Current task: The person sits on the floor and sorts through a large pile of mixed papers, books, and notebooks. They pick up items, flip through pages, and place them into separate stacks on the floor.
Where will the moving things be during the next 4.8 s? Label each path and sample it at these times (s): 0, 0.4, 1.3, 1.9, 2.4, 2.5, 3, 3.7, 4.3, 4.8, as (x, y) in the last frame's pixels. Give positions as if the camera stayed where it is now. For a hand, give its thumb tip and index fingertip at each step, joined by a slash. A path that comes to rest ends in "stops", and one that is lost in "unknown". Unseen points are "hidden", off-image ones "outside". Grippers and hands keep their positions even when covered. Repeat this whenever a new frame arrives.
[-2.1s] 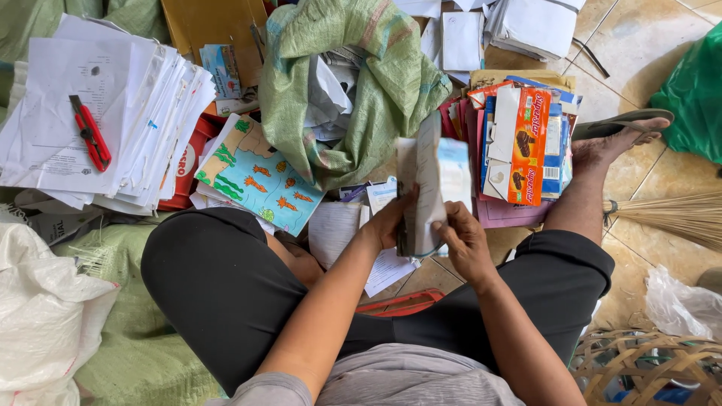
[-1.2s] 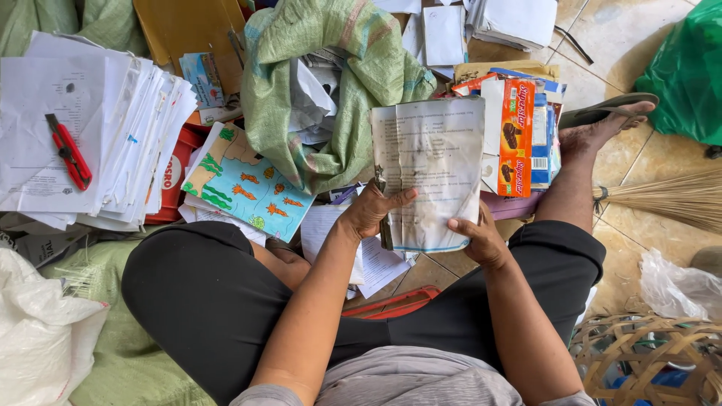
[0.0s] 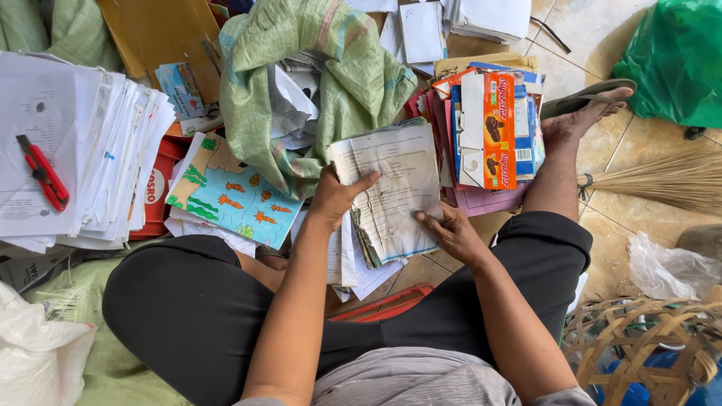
water-stained book with green back cover: (387, 192) (388, 191) (389, 198) (413, 164) (619, 87) (637, 77) (571, 92) stops
crumpled stained printed sheets: hidden hidden hidden (375, 217) (375, 217) (375, 217) (375, 217) (382, 213) (530, 81) (592, 89)
left hand: (377, 176)/(374, 164) (373, 176)/(369, 166) (397, 212)/(392, 187) (378, 178)/(369, 155) (333, 188)/(324, 177) (338, 194)/(325, 183) (338, 213)/(310, 194) (370, 257)/(343, 229) (340, 249)/(340, 238) (336, 256)/(335, 244)
right hand: (418, 215)/(412, 213) (412, 219)/(416, 206) (411, 221)/(426, 180) (444, 195)/(452, 167) (646, 102)/(664, 89) (674, 84)/(682, 73) (616, 106)/(629, 103) (384, 252)/(388, 229) (554, 117)/(558, 110) (597, 101)/(609, 85)

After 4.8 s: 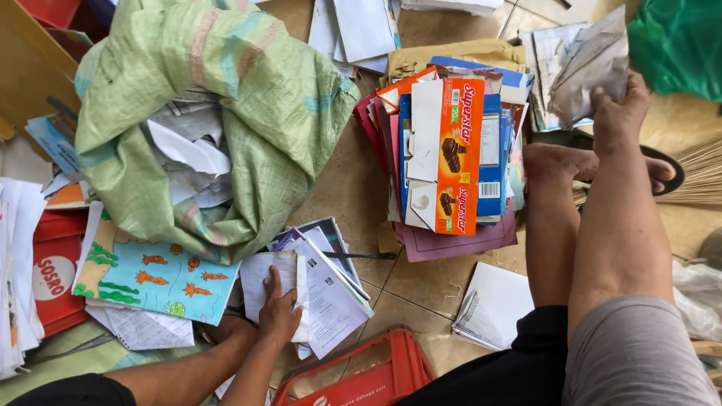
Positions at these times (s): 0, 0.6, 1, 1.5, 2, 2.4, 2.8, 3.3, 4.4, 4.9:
crumpled stained printed sheets: (589, 68) (604, 70) (574, 69) (565, 72) stops
white Pendidikan Pancasila textbook: (331, 299) (331, 299) (331, 299) (331, 299) (331, 299) (326, 285) (341, 256) (340, 293) (324, 314) (322, 308)
worn white lined notebook: (274, 291) (274, 291) (274, 291) (274, 291) (282, 274) (277, 289) (300, 297) (292, 304) stops
left hand: (300, 309)/(298, 294) (302, 306)/(297, 294) (302, 309)/(295, 298) (309, 291)/(302, 284) (302, 284)/(292, 286) (288, 291)/(276, 295) (291, 278)/(273, 275) (301, 287)/(321, 259) (294, 269)/(314, 261) (299, 239)/(303, 246)
right hand: (596, 89)/(612, 67) (622, 76)/(642, 40) (561, 109)/(581, 89) (537, 88)/(573, 61) (338, 269)/(347, 234) (345, 300)/(352, 267) (361, 273)/(362, 253) (345, 334)/(358, 301) (363, 318)/(343, 304) (394, 351)/(323, 321)

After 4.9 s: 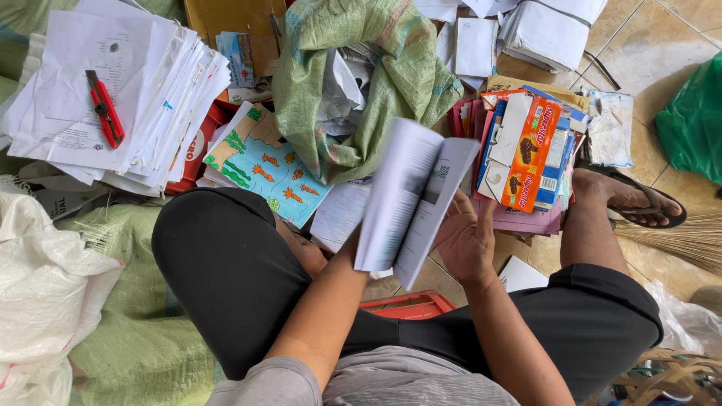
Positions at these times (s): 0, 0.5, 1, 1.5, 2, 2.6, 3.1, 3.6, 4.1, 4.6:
water-stained book with green back cover: hidden hidden hidden hidden hidden hidden hidden hidden (645, 120) (615, 131)
white Pendidikan Pancasila textbook: (414, 203) (431, 203) (637, 136) (682, 109) (611, 134) (637, 124) (610, 131) (620, 129) hidden hidden
left hand: (405, 158)/(396, 172) (394, 154)/(431, 162) (421, 187)/(414, 175) (383, 247)/(370, 200) (384, 252)/(370, 207) (386, 257)/(372, 210) stops
right hand: (494, 200)/(442, 182) (451, 204)/(441, 193) (661, 176)/(673, 163) (698, 138)/(709, 130) (590, 162)/(637, 165) (673, 141)/(677, 135) (599, 159)/(638, 146) (589, 155)/(608, 135) (640, 160)/(660, 133) (620, 183)/(633, 174)

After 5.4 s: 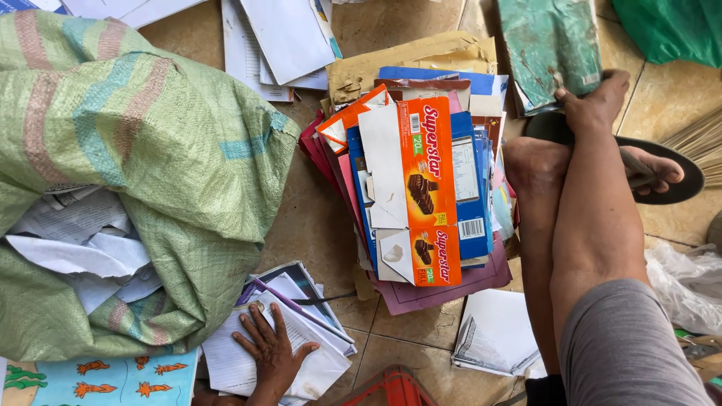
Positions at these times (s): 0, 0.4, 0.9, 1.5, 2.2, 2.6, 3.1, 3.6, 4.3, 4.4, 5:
worn white lined notebook: (272, 352) (272, 352) (272, 352) (283, 344) outside (299, 383) (331, 382) outside (299, 374) (293, 344) (276, 398)
left hand: (317, 344)/(269, 304) (321, 341)/(273, 301) (325, 327)/(278, 287) (289, 335)/(288, 326) (256, 393)/(265, 363) outside/(240, 324) outside/(182, 387) outside/(272, 365) (264, 303)/(297, 277) (261, 298)/(299, 279) (241, 364)/(281, 311)
right hand: (559, 92)/(606, 70) (593, 88)/(625, 54) (479, 145)/(521, 123) (342, 352)/(329, 308) (329, 371)/(314, 335) (366, 331)/(369, 298) (355, 336)/(339, 314) (359, 309)/(337, 298) outside/(334, 339) outside/(298, 394) (364, 330)/(353, 325)

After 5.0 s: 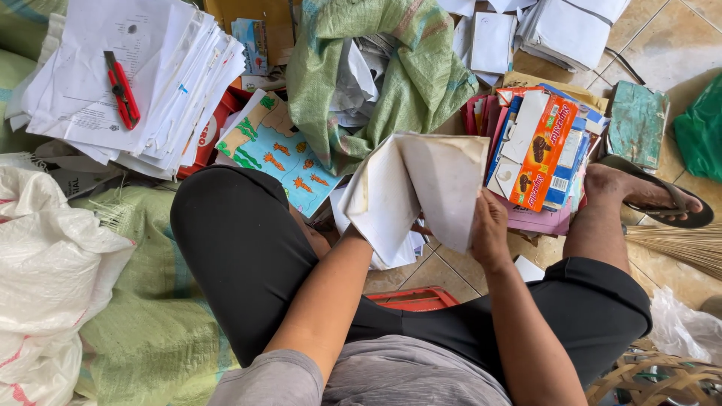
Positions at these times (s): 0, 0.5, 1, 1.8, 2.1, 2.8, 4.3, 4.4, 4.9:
worn white lined notebook: (415, 194) (423, 199) (432, 201) (428, 219) (425, 221) (424, 223) (468, 223) (469, 227) (458, 235)
left hand: (396, 174)/(415, 174) (411, 167)/(418, 156) (377, 156)/(418, 145) (415, 166)/(423, 161) (409, 161)/(438, 164) (422, 172)/(428, 173) (421, 159)/(421, 161) (422, 159)/(422, 161) (429, 161)/(429, 157)
right hand: (475, 193)/(460, 198) (489, 194)/(468, 192) (500, 194)/(489, 195) (453, 207)/(449, 213) (468, 200)/(447, 211) (434, 212)/(434, 212) (506, 246)/(509, 244) (507, 248)/(504, 246) (504, 246)/(497, 242)

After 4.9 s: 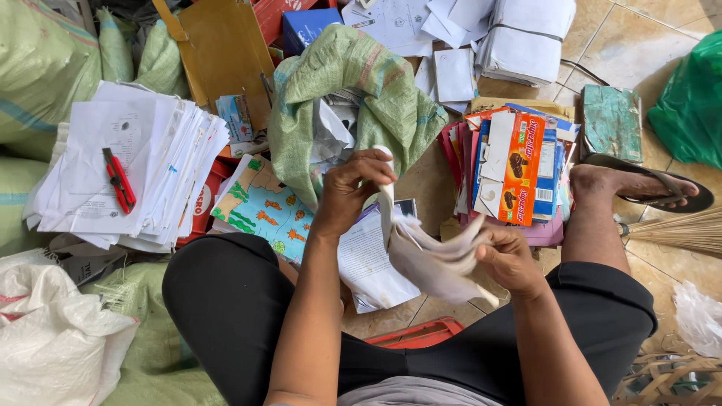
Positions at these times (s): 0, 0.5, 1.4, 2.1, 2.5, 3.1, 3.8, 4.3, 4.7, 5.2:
worn white lined notebook: (432, 250) (431, 222) (429, 242) (448, 231) (442, 219) (498, 203) (485, 208) (423, 236) (389, 262) (389, 262)
stained beige notebook cover sheet: hidden hidden hidden hidden hidden (398, 242) (347, 193) (398, 143) (447, 187) (458, 198)
left hand: (391, 186)/(389, 182) (397, 200)/(398, 199) (400, 207)/(414, 189) (402, 219)/(416, 192) (409, 203)/(411, 180) (389, 198)/(394, 196) (325, 163)/(328, 159) (337, 152)/(333, 146) (397, 181)/(395, 182) (412, 195)/(413, 199)
right hand: (479, 254)/(473, 251) (448, 223)/(466, 225) (481, 213)/(477, 223) (487, 217)/(501, 223) (474, 213)/(487, 220) (553, 199)/(537, 205) (526, 204)/(514, 203) (457, 212)/(460, 203) (484, 203)/(475, 204) (509, 205)/(492, 195)

